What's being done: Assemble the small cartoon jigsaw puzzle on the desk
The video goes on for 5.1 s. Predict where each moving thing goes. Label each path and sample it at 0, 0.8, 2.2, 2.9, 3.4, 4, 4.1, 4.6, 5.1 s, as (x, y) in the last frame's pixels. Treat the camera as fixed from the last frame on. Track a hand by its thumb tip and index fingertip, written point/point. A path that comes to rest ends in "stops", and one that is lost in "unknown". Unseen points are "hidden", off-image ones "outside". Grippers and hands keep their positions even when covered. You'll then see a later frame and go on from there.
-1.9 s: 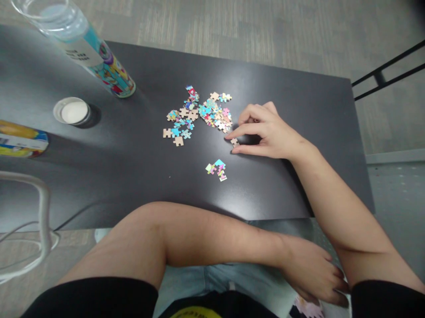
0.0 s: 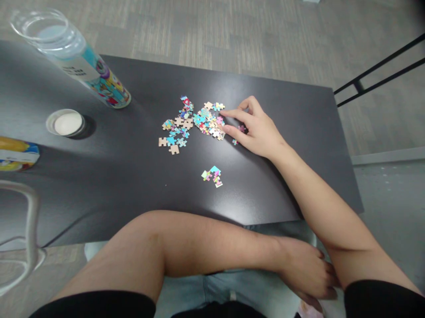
small pale puzzle piece: (234, 142) (234, 142) (234, 142) (238, 133) hidden hidden hidden hidden hidden
pink puzzle piece: (220, 120) (220, 120) (220, 120) (243, 127) (252, 120) (252, 120) (252, 120) hidden hidden
peach edge puzzle piece: hidden hidden (230, 125) (230, 125) (229, 124) (225, 162) (222, 167) (221, 173) (221, 173)
left hand: (323, 307)/(307, 294) (320, 301)/(321, 289) (319, 301)/(319, 288) (316, 300)/(315, 286) (314, 299)/(314, 286) (316, 298)/(316, 287) stops
right hand: (219, 131)/(218, 117) (212, 129)/(214, 118) (241, 115)/(240, 112) (231, 142)/(238, 128) (229, 129)/(227, 122) (223, 169)/(224, 162) (220, 170)/(221, 163) (227, 138)/(227, 134) (230, 141)/(231, 139)

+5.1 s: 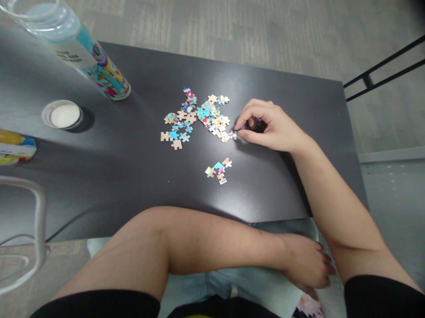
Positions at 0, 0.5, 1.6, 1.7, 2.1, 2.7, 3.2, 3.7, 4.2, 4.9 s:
orange and white puzzle piece: (233, 135) (224, 160) stops
pink and white edge puzzle piece: hidden hidden (233, 139) (234, 138) (236, 142) (239, 142) (214, 156) stops
pale yellow puzzle piece: hidden hidden (227, 140) (229, 141) (229, 141) (229, 141) (229, 141) (236, 132) hidden hidden
cream puzzle piece: hidden hidden hidden hidden hidden hidden hidden (226, 120) (225, 121) (220, 166)
left hand: (319, 294)/(317, 282) (319, 294)/(318, 283) (319, 295)/(317, 284) (319, 295)/(318, 284) (318, 295)/(317, 283) (319, 295)/(318, 284) (320, 296)/(318, 284) (320, 294)/(317, 284) (329, 315)/(319, 283) (333, 311)/(321, 287)
right hand: (235, 137)/(235, 134) (219, 159)/(224, 138) (232, 146)/(234, 138) (235, 145)/(238, 139) (234, 147)/(236, 142) (238, 147)/(246, 142) (224, 144)/(221, 137) (236, 134)/(236, 136) (226, 124)/(223, 118) (223, 136)/(219, 125)

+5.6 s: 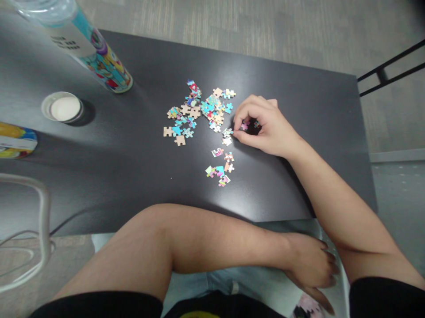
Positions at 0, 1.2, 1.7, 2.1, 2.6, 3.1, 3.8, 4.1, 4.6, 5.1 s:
pale green puzzle piece: (228, 133) (215, 160) stops
whitish puzzle piece: hidden (216, 127) (216, 127) (216, 127) (231, 133) (251, 122) hidden hidden hidden hidden
turquoise edge puzzle piece: (228, 108) (228, 108) (228, 108) (228, 108) (228, 108) (232, 109) (222, 152) stops
left hand: (335, 308)/(323, 285) (335, 308)/(324, 284) (334, 311)/(324, 281) (334, 304)/(324, 283) (334, 303)/(325, 284) (329, 307)/(307, 278) (325, 302)/(307, 285) (326, 304)/(306, 283) (323, 300)/(306, 280) (324, 306)/(307, 281)
right hand: (234, 133)/(232, 133) (225, 147)/(218, 139) (248, 119)/(247, 105) (223, 150)/(215, 141) (239, 142)/(235, 140) (239, 133)/(232, 120) (228, 148)/(217, 129) (223, 147)/(211, 126) stops

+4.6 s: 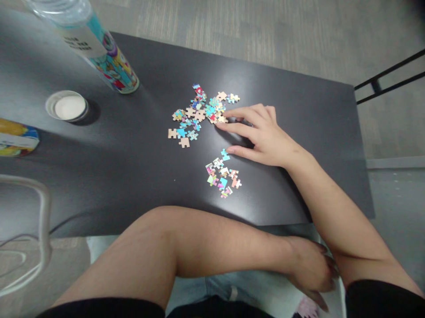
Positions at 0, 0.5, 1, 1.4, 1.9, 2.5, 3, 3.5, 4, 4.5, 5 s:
yellow and pink puzzle piece: (222, 119) (221, 121) (214, 146) (215, 147) (215, 147) (215, 145) hidden hidden hidden hidden hidden
pale speckled puzzle piece: hidden hidden (221, 128) (221, 127) (229, 140) (229, 140) hidden hidden hidden hidden hidden
red and yellow puzzle piece: hidden hidden hidden hidden (217, 128) (217, 128) (218, 129) (251, 125) (250, 125) (250, 124) hidden
tan-backed puzzle piece: hidden hidden hidden hidden hidden hidden hidden hidden (222, 109) (230, 105) (243, 117)
blue and purple puzzle piece: hidden hidden hidden hidden hidden hidden hidden hidden hidden (225, 105) (236, 123)
left hand: (322, 305)/(305, 285) (322, 311)/(306, 286) (325, 310)/(306, 285) (326, 313)/(305, 288) (330, 306)/(324, 288) (324, 313)/(306, 284) (321, 309)/(304, 288) (321, 312)/(302, 284) (326, 309)/(306, 288) (320, 305)/(305, 287) (328, 304)/(323, 288)
right hand: (226, 152)/(214, 128) (226, 153)/(214, 129) (227, 164)/(216, 153) (226, 155)/(214, 135) (234, 139)/(228, 132) (227, 160)/(218, 146) (229, 152)/(216, 129) (257, 128)/(249, 115) (223, 151)/(214, 122) (235, 133)/(223, 108) (238, 125)/(246, 119)

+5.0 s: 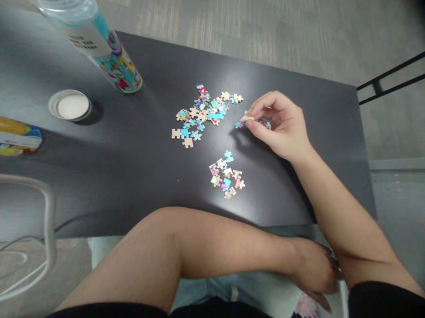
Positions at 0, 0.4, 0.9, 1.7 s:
tan-backed puzzle piece: (248, 117) (245, 121) (244, 120) (233, 127)
left hand: (331, 305)/(327, 289) (325, 309)/(306, 286) (330, 310)/(309, 291) (332, 310)/(311, 288)
right hand: (243, 125)/(250, 119) (238, 126)/(243, 122) (237, 129)/(239, 120) (233, 131)/(225, 128)

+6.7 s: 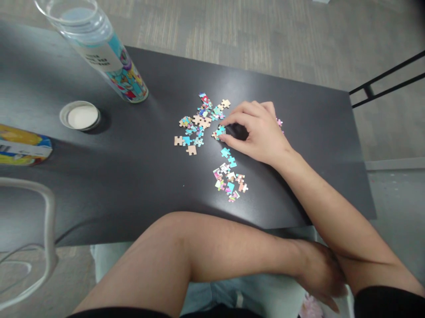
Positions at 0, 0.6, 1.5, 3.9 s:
turquoise puzzle piece: (220, 132) (211, 165) stops
red and white puzzle piece: (216, 135) (219, 125) stops
right hand: (220, 135)/(220, 128) (228, 142)/(229, 133) (235, 134)/(232, 132) (243, 125)/(240, 125)

